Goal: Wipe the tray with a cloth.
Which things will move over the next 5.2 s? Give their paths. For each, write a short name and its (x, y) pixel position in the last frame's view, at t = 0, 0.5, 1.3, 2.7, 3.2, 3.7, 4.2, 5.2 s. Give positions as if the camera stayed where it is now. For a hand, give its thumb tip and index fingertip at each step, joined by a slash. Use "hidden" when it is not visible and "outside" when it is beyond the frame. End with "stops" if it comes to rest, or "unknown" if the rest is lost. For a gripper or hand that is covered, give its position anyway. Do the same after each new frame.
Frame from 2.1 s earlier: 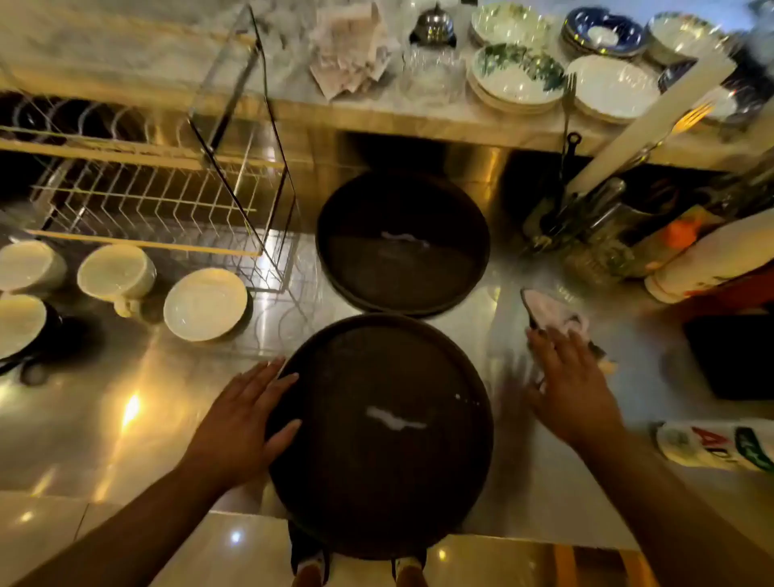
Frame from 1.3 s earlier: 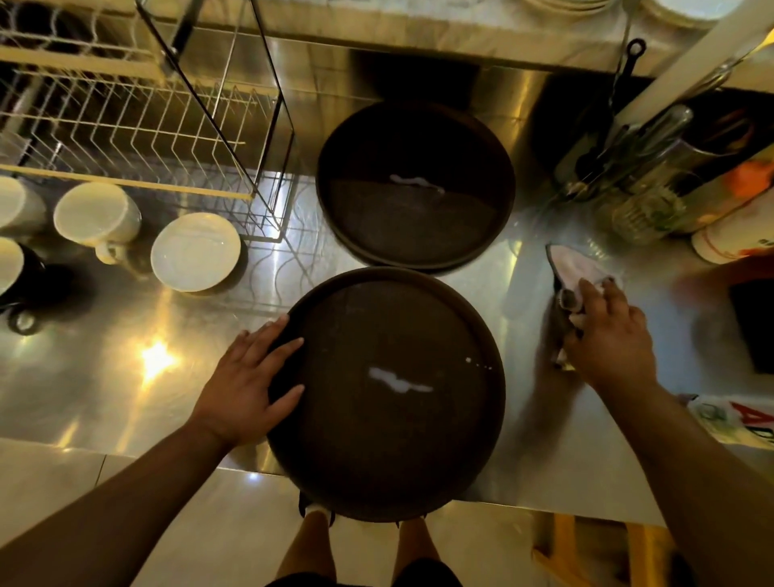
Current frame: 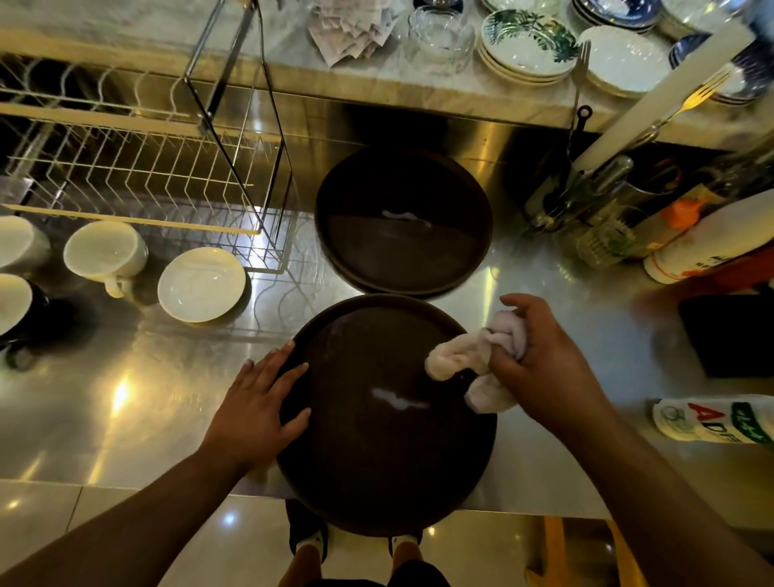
pale pink and grey cloth: (483, 357) (455, 350) (451, 352) (358, 366) (438, 396) (345, 375) (417, 394) (437, 405)
right hand: (485, 349)/(498, 301) (448, 385)/(456, 358) (435, 379)/(446, 357) (337, 411)/(339, 385) (420, 417)/(426, 400) (324, 397)/(330, 371) (397, 421)/(399, 399) (425, 425)/(428, 408)

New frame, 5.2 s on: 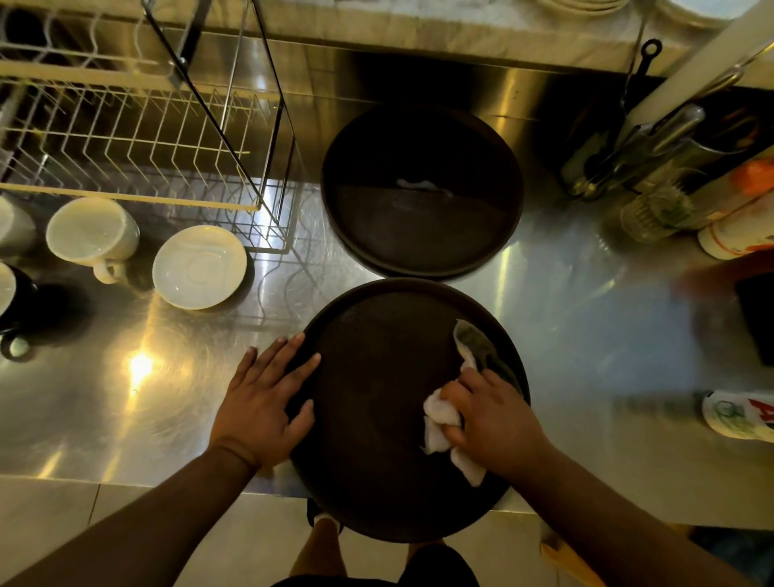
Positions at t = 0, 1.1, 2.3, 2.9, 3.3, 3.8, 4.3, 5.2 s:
pale pink and grey cloth: (460, 399) (448, 392) (466, 154) (388, 174) (442, 195) (377, 169) (419, 173) (399, 190)
left hand: (310, 399)/(314, 354) (313, 402)/(317, 356) (392, 220)/(349, 171) stops
right hand: (446, 421)/(450, 401) (429, 407)/(425, 388) (479, 144)/(479, 134) (385, 179)/(391, 170) (449, 191)/(456, 186) (377, 177)/(381, 169) (422, 168)/(422, 159) (390, 210)/(387, 196)

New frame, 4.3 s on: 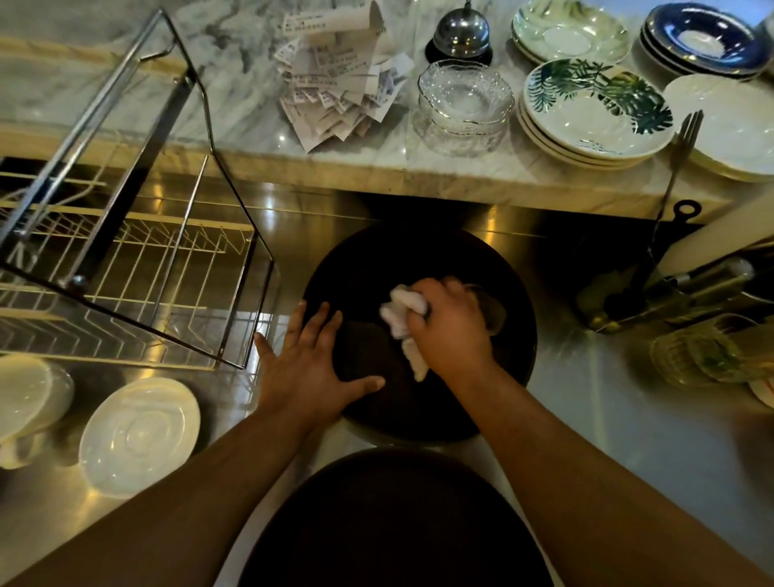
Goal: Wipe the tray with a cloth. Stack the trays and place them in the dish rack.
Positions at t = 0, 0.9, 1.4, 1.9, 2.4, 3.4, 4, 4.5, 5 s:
pale pink and grey cloth: (411, 322) (387, 345) (421, 318) (449, 325) (397, 322) (494, 389) (601, 469) (631, 461) (631, 461)
left hand: (382, 374)/(336, 307) (378, 370)/(336, 307) (382, 372)/(336, 307) (381, 372)/(335, 306) (381, 371)/(338, 307) (360, 397)/(347, 355) (355, 411)/(333, 373) (340, 386)/(308, 340) (324, 370)/(302, 349)
right hand: (416, 309)/(416, 295) (378, 358)/(375, 337) (421, 309)/(423, 302) (453, 320)/(449, 300) (376, 331)/(372, 311) (506, 406)/(506, 377) (598, 486)/(617, 460) (504, 380)/(532, 352) (522, 370)/(534, 357)

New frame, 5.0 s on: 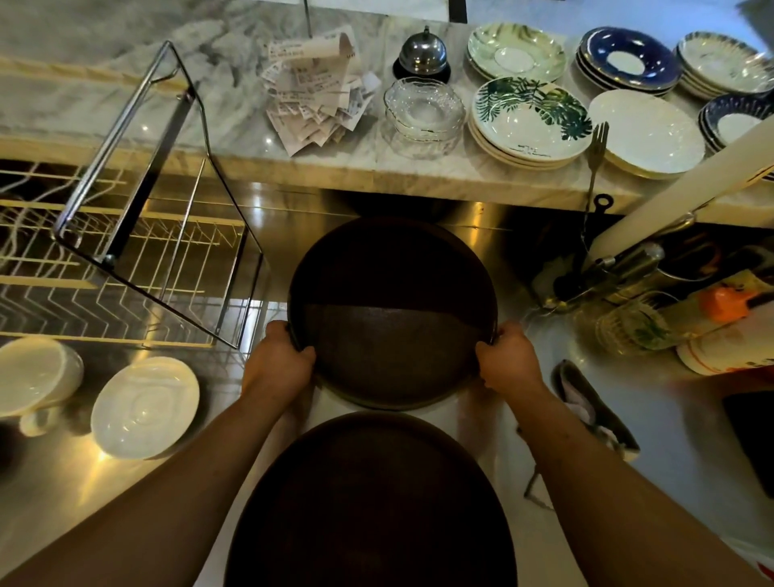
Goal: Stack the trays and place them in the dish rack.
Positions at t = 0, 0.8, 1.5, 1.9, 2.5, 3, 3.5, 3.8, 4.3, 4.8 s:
round dark brown tray: (392, 312) (388, 409) (368, 548) outside outside outside outside outside outside outside
left hand: (309, 348)/(289, 331) (280, 462)/(258, 435) outside/(215, 575) outside outside outside outside outside outside outside
right hand: (483, 344)/(493, 333) (500, 450)/(514, 443) outside outside outside outside outside outside outside outside

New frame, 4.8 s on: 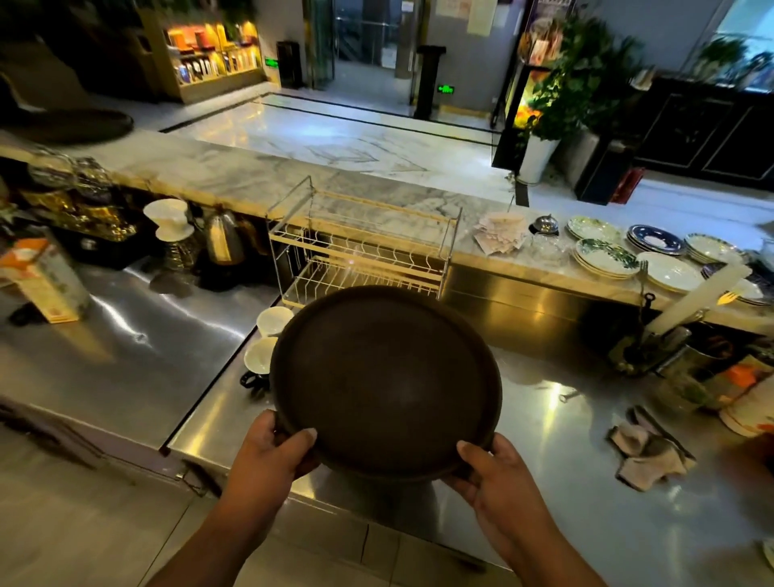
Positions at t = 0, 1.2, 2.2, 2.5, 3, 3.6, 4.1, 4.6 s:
round dark brown tray: (386, 382) (353, 230) (358, 220) (356, 223) stops
left hand: (307, 430)/(305, 417) (284, 255)/(279, 260) (298, 235)/(297, 237) (299, 240)/(297, 241) (305, 245)/(304, 246) (308, 239)/(307, 241) (308, 237)/(307, 241) (296, 246)/(292, 262)
right hand: (462, 440)/(459, 428) (415, 268)/(412, 271) (399, 257)/(399, 259) (397, 260)/(396, 263) (400, 264)/(399, 264) (402, 262)/(401, 263) (402, 261)/(401, 262) (397, 261)/(390, 280)

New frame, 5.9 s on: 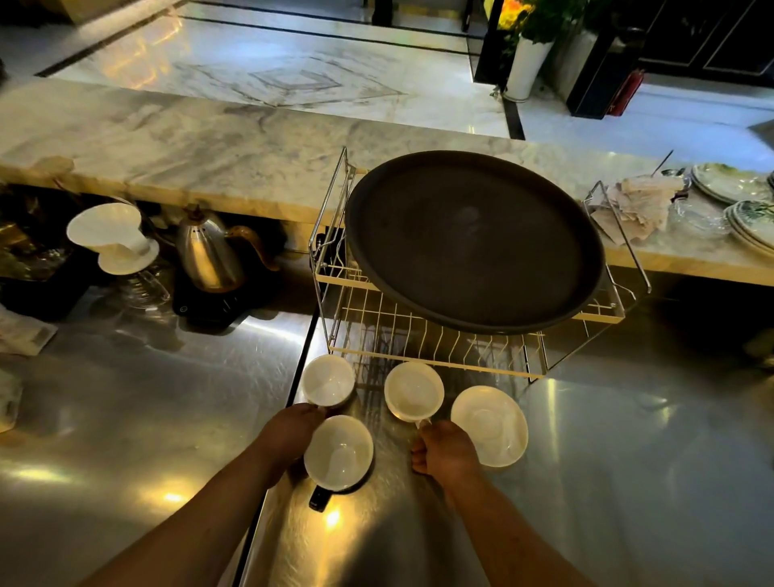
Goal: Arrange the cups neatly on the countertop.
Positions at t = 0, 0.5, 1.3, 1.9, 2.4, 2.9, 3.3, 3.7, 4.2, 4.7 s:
small white cup: (328, 381) (316, 371) (451, 392) (615, 429) (633, 388) (594, 337) (566, 319) (546, 315) stops
wide cream-white cup: (414, 392) (423, 388) (527, 406) (726, 447) (715, 403) (671, 355) (631, 320) (615, 315) (604, 314) (602, 314)
left hand: (320, 408)/(326, 412) (304, 402)/(314, 413) (444, 424)/(455, 441) (627, 470)/(639, 490) (641, 414)/(657, 432) (603, 358)/(607, 366) (575, 336)/(581, 343) (560, 333)/(558, 342) (554, 328)/(556, 332) (552, 327)/(556, 332)
right hand: (423, 418)/(418, 433) (436, 422)/(427, 438) (539, 452)/(522, 457) (741, 507)/(724, 511) (726, 454)/(711, 455) (678, 397)/(666, 397) (633, 351)/(629, 359) (615, 343)/(614, 350) (606, 343)/(600, 345) (600, 341)/(597, 346)

